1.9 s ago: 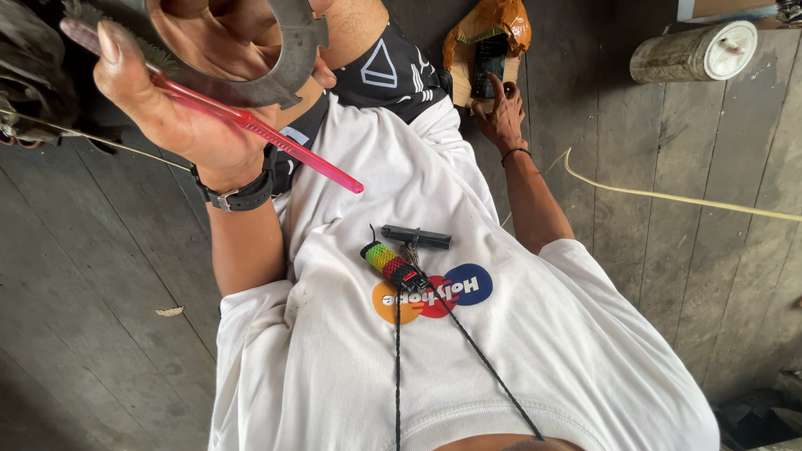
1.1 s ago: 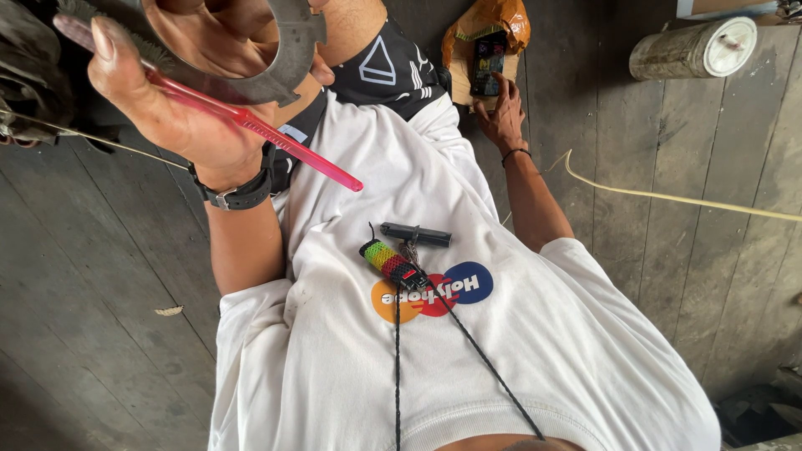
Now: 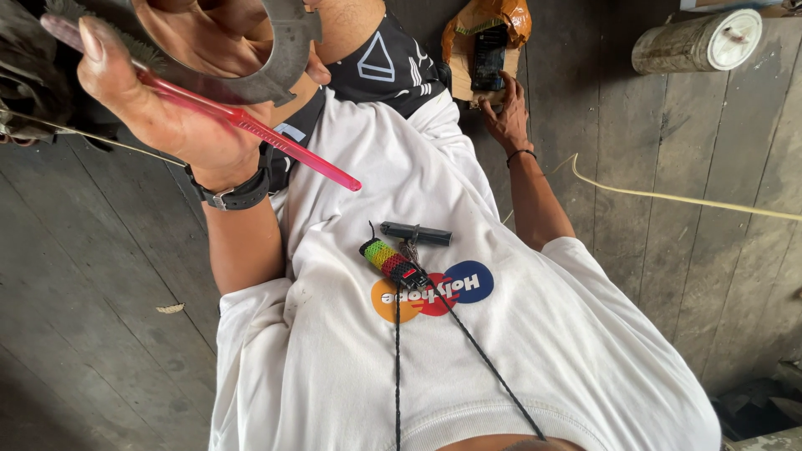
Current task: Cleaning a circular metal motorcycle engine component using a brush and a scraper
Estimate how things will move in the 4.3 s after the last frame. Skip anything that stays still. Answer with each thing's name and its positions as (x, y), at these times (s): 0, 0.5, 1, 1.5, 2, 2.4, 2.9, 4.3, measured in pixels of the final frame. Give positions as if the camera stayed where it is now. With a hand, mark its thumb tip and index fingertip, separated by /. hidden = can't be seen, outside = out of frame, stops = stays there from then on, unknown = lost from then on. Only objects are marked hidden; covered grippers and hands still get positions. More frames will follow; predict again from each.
left hand: (97, 40)/outside (328, 68)/(112, 35) (329, 64)/(112, 41) (307, 43)/(113, 32) (113, 55)/outside (310, 38)/(106, 31) (333, 61)/(113, 32) (332, 64)/(115, 35)

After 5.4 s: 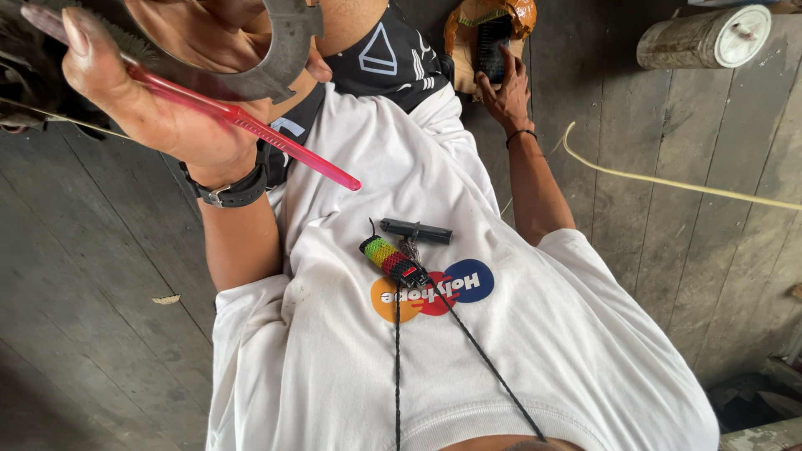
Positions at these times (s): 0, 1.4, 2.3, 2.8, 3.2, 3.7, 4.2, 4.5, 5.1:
left hand: (328, 66)/(95, 41) (121, 77)/(122, 25) (114, 74)/(107, 8) (310, 43)/(96, 32) (331, 59)/(103, 43) (127, 73)/(124, 18) (92, 58)/(134, 17) (278, 19)/(103, 32) (309, 38)/(102, 38)
right hand: (478, 74)/(503, 46) (476, 86)/(496, 58) (469, 88)/(485, 59) (476, 61)/(503, 31) (469, 52)/(502, 25) (468, 56)/(500, 31) (510, 66)/(517, 65) (514, 62)/(527, 64) (479, 85)/(509, 59)

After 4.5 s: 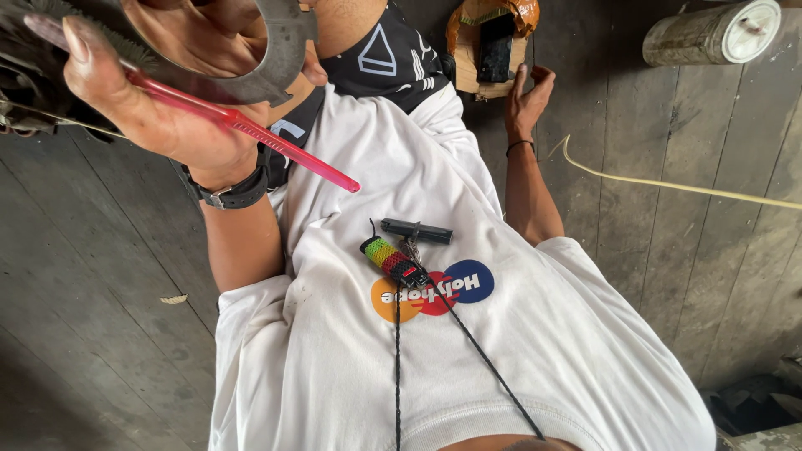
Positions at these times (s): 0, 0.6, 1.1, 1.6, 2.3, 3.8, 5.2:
notched metal ring plate: (198, 14) (202, 11) (206, 12) (201, 16) (204, 14) (226, 29) (216, 27)
red toothbrush: (202, 108) (205, 105) (209, 105) (205, 110) (206, 107) (226, 122) (219, 119)
black smartphone: (495, 49) (495, 49) (495, 49) (495, 49) (498, 49) (512, 47) (509, 39)
left hand: (279, 26)/(106, 41) (311, 44)/(107, 46) (329, 61)/(111, 51) (166, 71)/(147, 46) (324, 54)/(108, 38) (109, 55)/outside (108, 57)/outside
right hand: (522, 65)/(535, 68) (486, 88)/(517, 62) (476, 83)/(520, 61) (476, 84)/(519, 59) (481, 83)/(519, 38) (488, 52)/(544, 25) (490, 49)/(527, 29)

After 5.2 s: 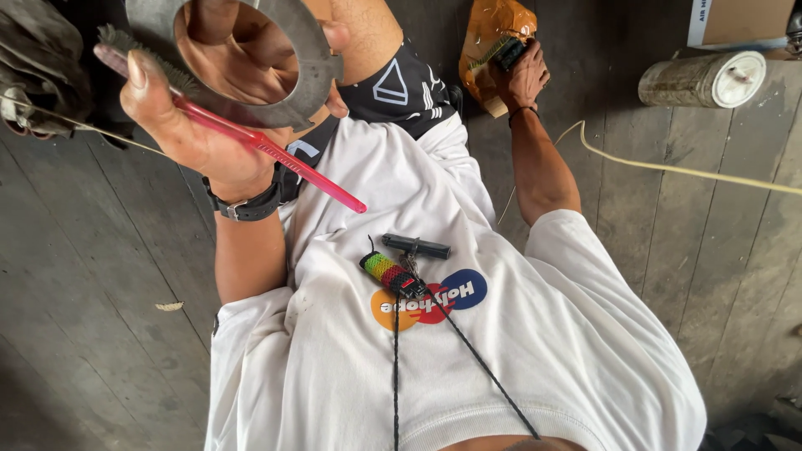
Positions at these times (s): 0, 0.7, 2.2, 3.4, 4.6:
black smartphone: (509, 54) (500, 55) (504, 44) (506, 36) (506, 37)
left hand: (136, 72)/outside (114, 74)/outside (128, 66)/outside (113, 61)/outside (119, 52)/(198, 16)
right hand: (490, 62)/(526, 44) (478, 73)/(535, 45) (492, 47)/(514, 56) (497, 44)/(517, 49) (497, 44)/(517, 45)

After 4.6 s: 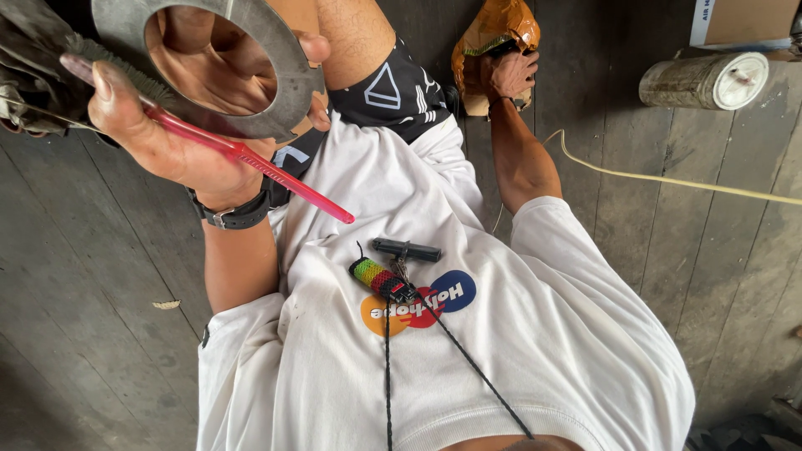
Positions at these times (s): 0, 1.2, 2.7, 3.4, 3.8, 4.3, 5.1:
notched metal ring plate: (211, 60) (211, 68) (214, 68) (203, 59) (208, 62) (202, 68) (204, 81)
red toothbrush: (213, 140) (212, 145) (215, 145) (198, 140) (202, 143) (201, 145) (199, 157)
black smartphone: (501, 50) (504, 51) (501, 58) (495, 67) (493, 69) (495, 61) (504, 39)
left hand: (104, 80)/(184, 43) (243, 52)/(115, 80) (110, 88)/(214, 35) (98, 110)/(134, 85) (138, 114)/(93, 67) (101, 93)/(157, 59) (110, 99)/(156, 48)
right hand: (492, 57)/(512, 58) (492, 55)/(516, 61) (491, 65)/(511, 69) (502, 81)/(515, 59) (497, 69)/(518, 58) (479, 71)/(520, 51) (490, 50)/(527, 36)

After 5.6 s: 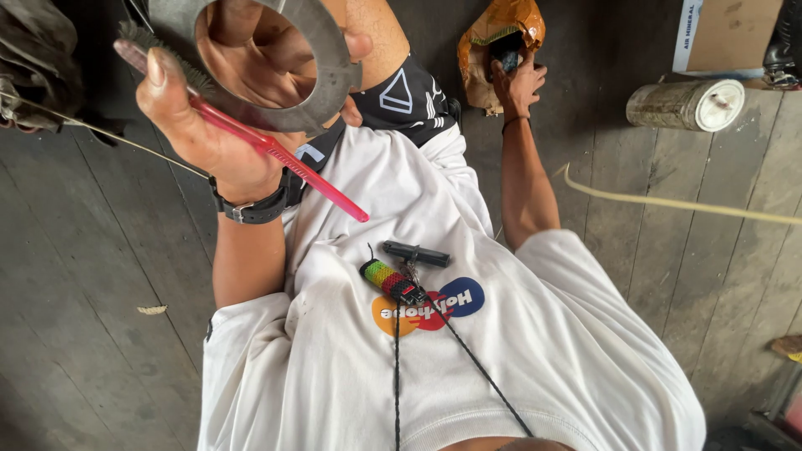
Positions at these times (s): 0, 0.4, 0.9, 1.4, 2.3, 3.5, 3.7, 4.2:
notched metal ring plate: (256, 51) (295, 37) (226, 11) (260, 26) (297, 41) (290, 69) (293, 67) (315, 44)
red toothbrush: (246, 133) (299, 125) (222, 72) (336, 73) (367, 48) (357, 81) (340, 106) (334, 104)
black smartphone: (506, 53) (516, 82) (516, 82) (516, 82) hidden hidden hidden hidden
left hand: (153, 71)/outside (250, 100)/(234, 68) (297, 82)/(77, 68) (236, 21)/(141, 15) (193, 20)/outside (205, 47)/outside (216, 63)/outside (162, 46)/outside
right hand: (496, 64)/(521, 47) (455, 125)/(451, 104) (359, 121)/(317, 83) (360, 96)/(352, 65) (396, 103)/(383, 68) (409, 118)/(366, 92) (389, 136)/(353, 121) (375, 138)/(351, 117)

